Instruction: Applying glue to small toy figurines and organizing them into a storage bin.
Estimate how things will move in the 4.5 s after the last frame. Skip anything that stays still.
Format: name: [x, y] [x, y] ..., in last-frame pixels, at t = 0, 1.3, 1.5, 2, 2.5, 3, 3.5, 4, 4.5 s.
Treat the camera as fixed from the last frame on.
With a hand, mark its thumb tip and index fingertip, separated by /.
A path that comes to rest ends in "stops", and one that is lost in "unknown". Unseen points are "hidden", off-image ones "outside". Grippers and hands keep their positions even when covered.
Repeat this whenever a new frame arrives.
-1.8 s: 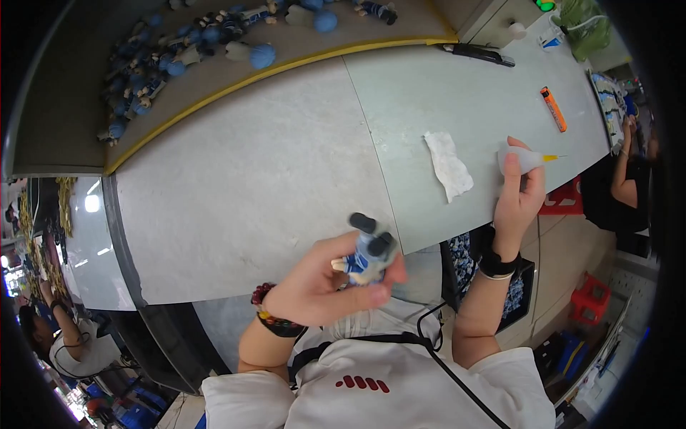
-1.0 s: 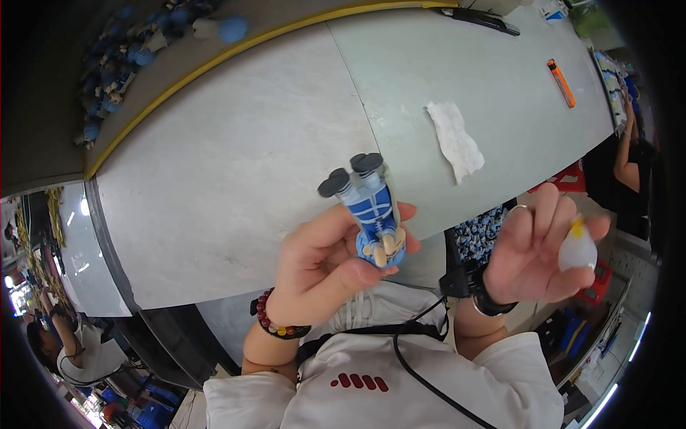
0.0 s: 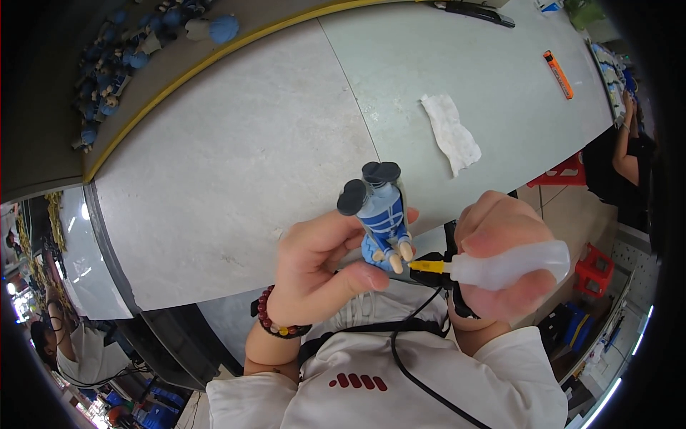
blue-haired toy figurine: [383, 219] [319, 186] [334, 194] [335, 201] [379, 213] [374, 214] [365, 222] [380, 215] [385, 222]
translucent glue bottle with yellow nozzle: [506, 266] [544, 234] [544, 236] [541, 237] [540, 263] [530, 275] [545, 264] [517, 272] [500, 278]
left hand: [378, 282]/[380, 210] [281, 241]/[354, 198] [313, 249]/[365, 180] [346, 247]/[365, 194] [390, 260]/[378, 193] [385, 262]/[379, 200] [383, 256]/[382, 189] [385, 297]/[380, 210] [390, 280]/[380, 215]
right hand: [543, 327]/[464, 242] [584, 251]/[534, 214] [586, 254]/[535, 214] [583, 258]/[532, 219] [585, 289]/[530, 252] [573, 308]/[516, 262] [584, 296]/[536, 253] [541, 340]/[497, 256] [517, 349]/[478, 254]

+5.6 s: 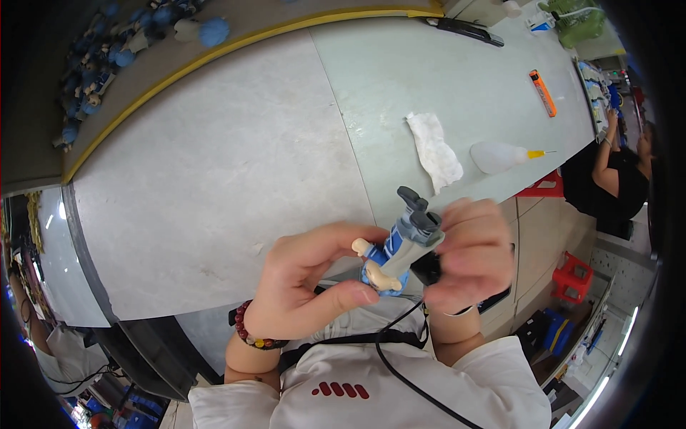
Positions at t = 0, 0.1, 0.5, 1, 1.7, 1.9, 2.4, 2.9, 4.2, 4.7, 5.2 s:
blue-haired toy figurine: [399, 247] [400, 248] [404, 253] [403, 253] [404, 245] [410, 254] [402, 263] [408, 268] [412, 282] [306, 367] [194, 290]
left hand: [377, 296]/[378, 241] [377, 299]/[381, 243] [381, 302]/[382, 249] [382, 301]/[381, 250] [384, 293]/[380, 243] [386, 301]/[387, 249] [378, 309]/[382, 255] [383, 328]/[378, 260] [395, 313]/[400, 254] [284, 361]/[333, 349] [197, 292]/[193, 289]
right hand: [416, 284]/[451, 256] [391, 289]/[417, 269] [387, 297]/[414, 278] [394, 293]/[413, 274] [392, 284]/[411, 261] [392, 294]/[410, 270] [395, 300]/[411, 279] [393, 305]/[413, 291] [540, 190]/[563, 165] [506, 153]/[542, 127] [505, 129]/[505, 115]

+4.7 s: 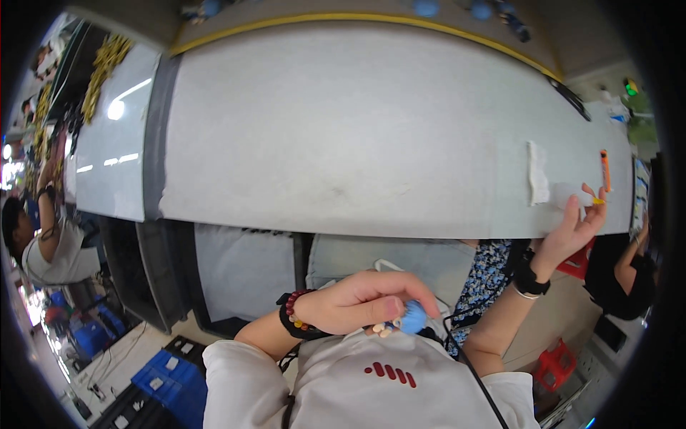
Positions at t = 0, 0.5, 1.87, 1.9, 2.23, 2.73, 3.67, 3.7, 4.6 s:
blue-haired toy figurine: [401, 319] [228, 229] hidden hidden hidden hidden hidden hidden hidden
blue-haired toy figurine: [478, 10] [478, 10] [478, 10] [478, 10] [478, 10] [512, 66] [450, 204] [449, 203] [450, 190]
translucent glue bottle with yellow nozzle: [569, 196] [576, 193] [567, 200] [567, 200] [567, 201] [559, 203] [561, 247] [559, 248] [558, 232]
left hand: [393, 304]/[425, 308] [232, 232]/[227, 228] [197, 267]/[199, 265] [199, 279]/[204, 274] [464, 123]/[493, 78] [510, 85]/[504, 53] [453, 243]/[453, 190] [454, 244]/[454, 192] [459, 228]/[453, 189]
right hand: [574, 198]/[601, 189] [576, 181]/[577, 172] [563, 193]/[567, 186] [562, 195]/[566, 186] [562, 193]/[570, 183] [555, 201]/[565, 188] [585, 265]/[554, 235] [584, 266]/[551, 235] [579, 243]/[533, 212]

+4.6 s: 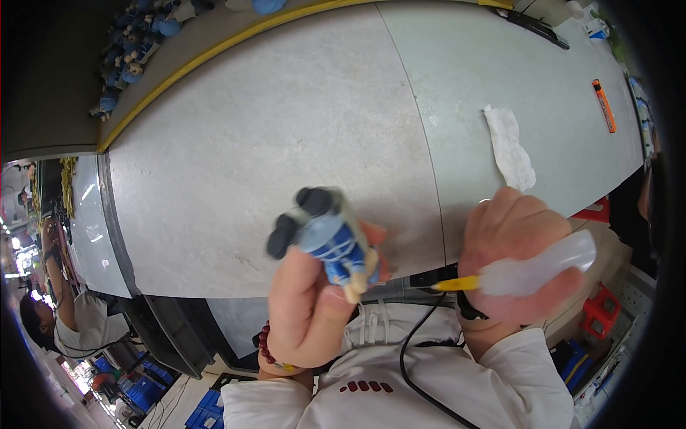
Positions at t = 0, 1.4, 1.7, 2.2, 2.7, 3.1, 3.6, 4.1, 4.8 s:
blue-haired toy figurine: [334, 245] [351, 280] [347, 282] [322, 298] [326, 302] [319, 299] [312, 291] [364, 276] [365, 271]
translucent glue bottle with yellow nozzle: [534, 269] [510, 304] [504, 304] [555, 279] [554, 278] [550, 278] [555, 271] [542, 286] [508, 311]
left hand: [351, 296]/[357, 230] [394, 338]/[343, 246] [394, 341]/[344, 249] [385, 330]/[347, 253] [388, 347]/[352, 266] [370, 343]/[346, 269] [355, 329]/[343, 265] [374, 335]/[347, 257] [382, 332]/[345, 270]
right hand: [571, 286]/[485, 242] [552, 354]/[495, 285] [530, 371]/[476, 289] [602, 293]/[558, 263] [600, 303]/[551, 265] [597, 304]/[544, 264] [602, 300]/[551, 260] [596, 303]/[539, 274] [539, 369]/[498, 292]

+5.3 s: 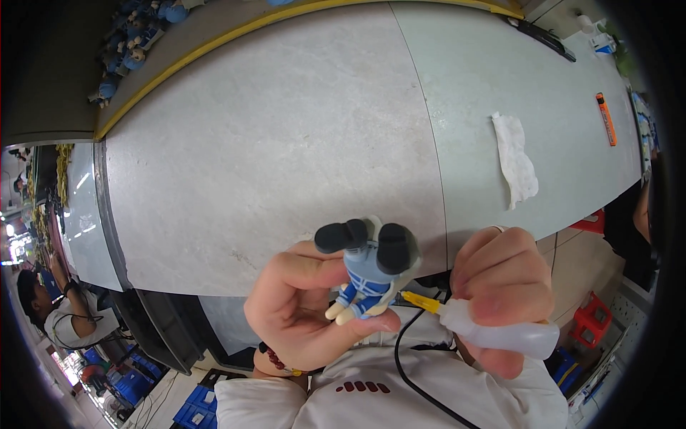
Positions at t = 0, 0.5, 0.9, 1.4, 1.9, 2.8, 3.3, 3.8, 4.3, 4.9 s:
blue-haired toy figurine: [370, 273] [379, 269] [369, 247] [406, 257] [412, 273] [405, 272] [406, 269] [408, 274] [411, 281] [409, 270]
translucent glue bottle with yellow nozzle: [495, 329] [501, 321] [562, 257] [584, 166] stops
left hand: [392, 324]/[349, 271] [392, 314]/[348, 268] [361, 307]/[343, 242] [387, 316]/[375, 252] [396, 334]/[377, 262] [401, 336]/[372, 264] [395, 334]/[370, 261] [393, 330]/[376, 257] [385, 334]/[377, 259] [393, 315]/[378, 249]
right hand: [491, 393]/[470, 309] [522, 368]/[486, 298] [561, 304]/[582, 199] [605, 206]/[633, 208] [405, 313]/[437, 326] [413, 313]/[435, 320] [414, 314]/[435, 321] [415, 315]/[431, 326] [408, 314]/[424, 333] [413, 323]/[434, 338]

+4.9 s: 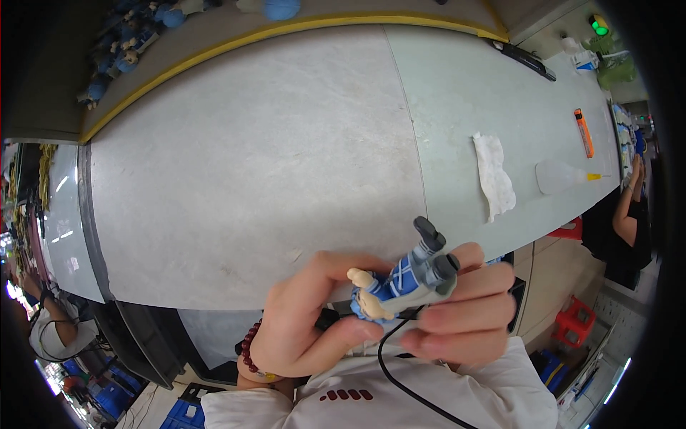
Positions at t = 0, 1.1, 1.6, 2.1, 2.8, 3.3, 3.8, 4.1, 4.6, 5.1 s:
blue-haired toy figurine: [399, 281] [184, 287] hidden hidden hidden hidden hidden hidden hidden hidden
blue-haired toy figurine: [270, 8] [270, 8] [270, 8] [270, 8] [270, 8] [270, 8] [337, 368] [350, 288] [376, 289] [378, 274]
translucent glue bottle with yellow nozzle: [560, 177] [560, 177] [560, 177] [560, 177] [560, 177] [560, 177] [580, 234] [535, 260] [526, 289] [518, 288]
left hand: [385, 323]/[369, 261] [189, 280]/[186, 280] [190, 274]/[183, 272] [188, 271]/[180, 266] [117, 336]/[110, 332] [285, 2]/outside [360, 418]/[335, 312] [345, 321]/[381, 246] [400, 318]/[373, 269] [390, 325]/[386, 260]
right hand: [404, 329]/[425, 342] [594, 212]/[596, 192] [597, 215]/[595, 192] [504, 379]/[499, 365] outside [595, 264]/[620, 252] [583, 237]/[564, 191] [533, 283]/[526, 205] [566, 310]/[498, 282] [559, 313]/[487, 274]

